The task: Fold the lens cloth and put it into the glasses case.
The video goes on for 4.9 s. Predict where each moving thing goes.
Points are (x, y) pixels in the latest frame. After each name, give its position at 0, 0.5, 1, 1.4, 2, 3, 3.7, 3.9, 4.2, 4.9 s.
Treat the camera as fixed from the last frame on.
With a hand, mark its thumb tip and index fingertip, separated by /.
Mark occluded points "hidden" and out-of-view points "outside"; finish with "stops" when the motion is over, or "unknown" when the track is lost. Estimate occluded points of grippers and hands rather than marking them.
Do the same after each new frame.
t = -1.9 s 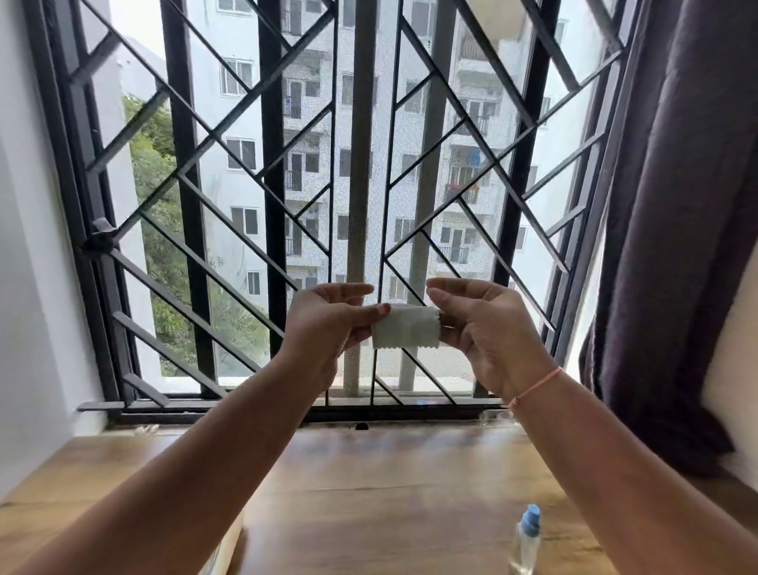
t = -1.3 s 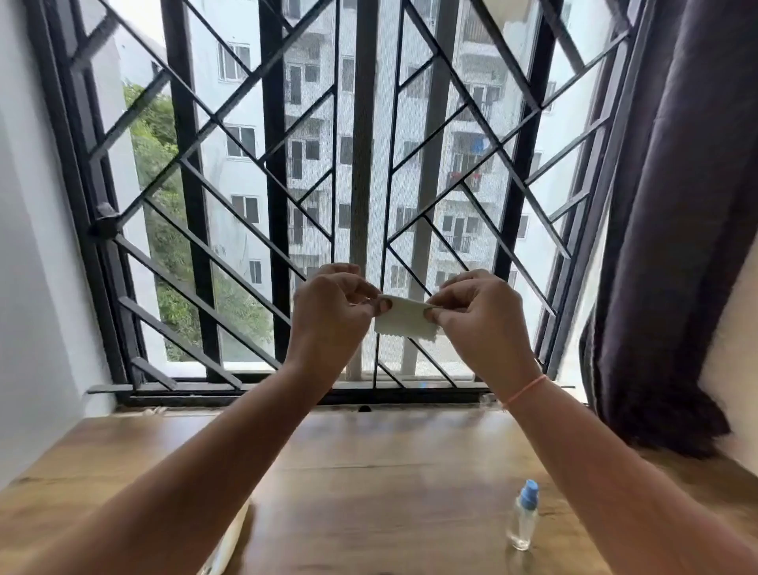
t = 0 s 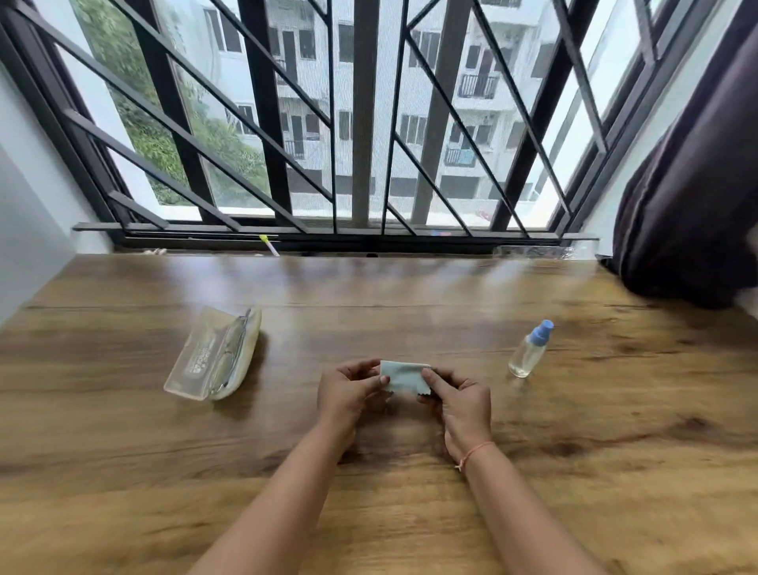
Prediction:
light blue lens cloth: (405, 377) (388, 355) (398, 351) (405, 354) (413, 362) (408, 354) (395, 365) stops
translucent glasses case: (216, 353) (216, 353) (216, 353) (216, 353) (216, 353) (216, 353) (216, 353) (216, 353) (216, 353) (265, 342)
left hand: (388, 380)/(383, 365) (373, 367)/(366, 356) (371, 371)/(373, 354) (373, 370)/(374, 355) (371, 369)/(371, 361) (373, 373)/(373, 360) (359, 375)/(357, 360) (321, 368)/(303, 349) (191, 369)/(134, 403) (223, 352)/(205, 341)
right hand: (422, 370)/(424, 370) (414, 361)/(416, 356) (410, 363)/(412, 344) (410, 364)/(409, 349) (405, 366)/(403, 352) (408, 364)/(407, 353) (403, 371)/(404, 356) (404, 371)/(405, 354) (404, 369)/(406, 356) (409, 373)/(409, 358)

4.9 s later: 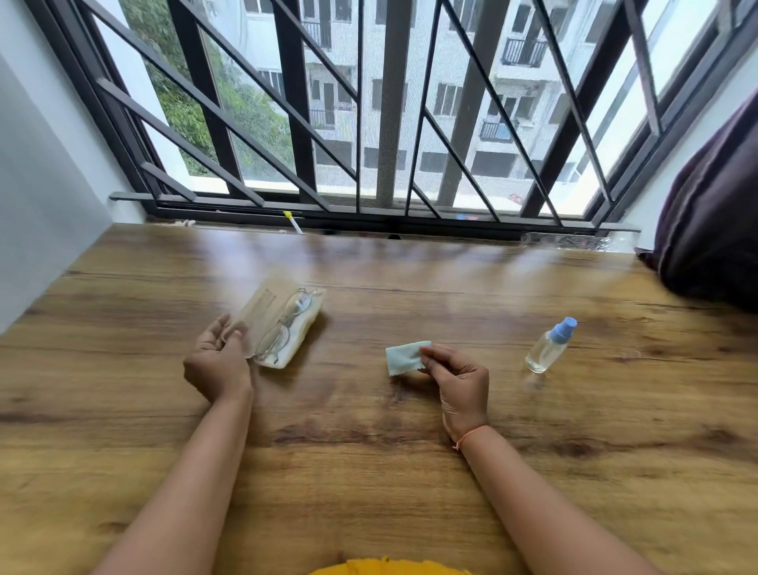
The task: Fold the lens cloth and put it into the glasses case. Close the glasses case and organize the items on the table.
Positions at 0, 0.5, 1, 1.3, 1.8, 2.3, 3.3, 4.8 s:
light blue lens cloth: (407, 358) (424, 385) (362, 330) (356, 331) (376, 338) (376, 338) (376, 338) hidden
translucent glasses case: (280, 322) (370, 342) (376, 346) (374, 346) (382, 347) (390, 350) (396, 362) (305, 326)
left hand: (242, 327)/(226, 315) (333, 325)/(304, 291) (341, 327)/(316, 286) (340, 329)/(314, 285) (344, 329)/(321, 285) (358, 340)/(346, 304) (350, 344)/(357, 338) (291, 361)/(261, 342)
right hand: (422, 360)/(422, 345) (448, 393)/(447, 379) (388, 339)/(386, 329) (386, 334)/(380, 328) (432, 325)/(449, 306) (436, 325)/(433, 321) (449, 352)/(442, 341) (339, 304)/(343, 293)

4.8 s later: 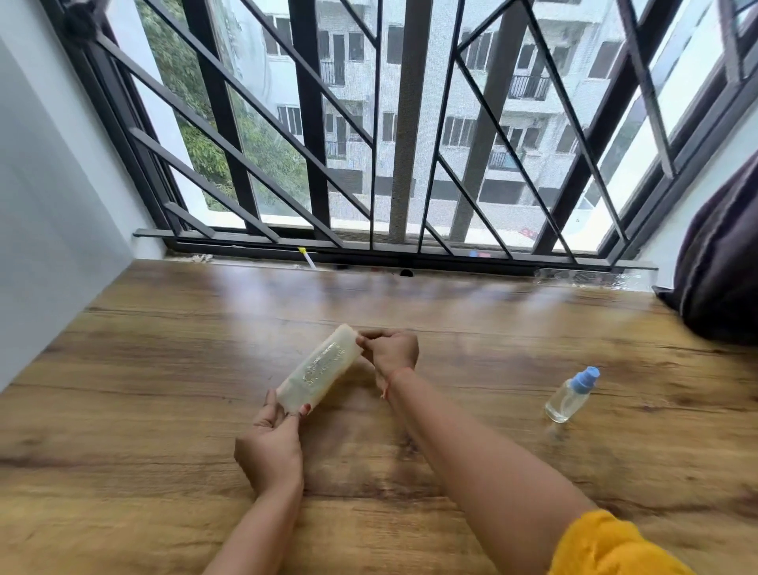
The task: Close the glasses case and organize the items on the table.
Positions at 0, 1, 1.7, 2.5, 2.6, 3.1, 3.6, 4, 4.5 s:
translucent glasses case: (319, 370) (281, 367) (286, 367) (286, 365) stops
clear spray bottle with blue cap: (572, 395) (572, 395) (572, 395) (572, 395) (572, 395) (575, 393) (574, 391) (472, 339) (347, 296)
left hand: (303, 406)/(274, 385) (284, 400)/(243, 390) (289, 398)/(257, 387) (286, 403)/(252, 394) (286, 403)/(251, 394) (287, 403)/(251, 392) (288, 401)/(249, 389) (355, 365)/(329, 345) (352, 303)/(349, 314)
right hand: (353, 346)/(357, 335) (301, 328)/(301, 318) (301, 332)/(308, 326) (503, 316)/(557, 285) (550, 346)/(635, 324) (536, 399)/(580, 391) (543, 398)/(573, 393) (445, 351)/(469, 344) (338, 309)/(349, 305)

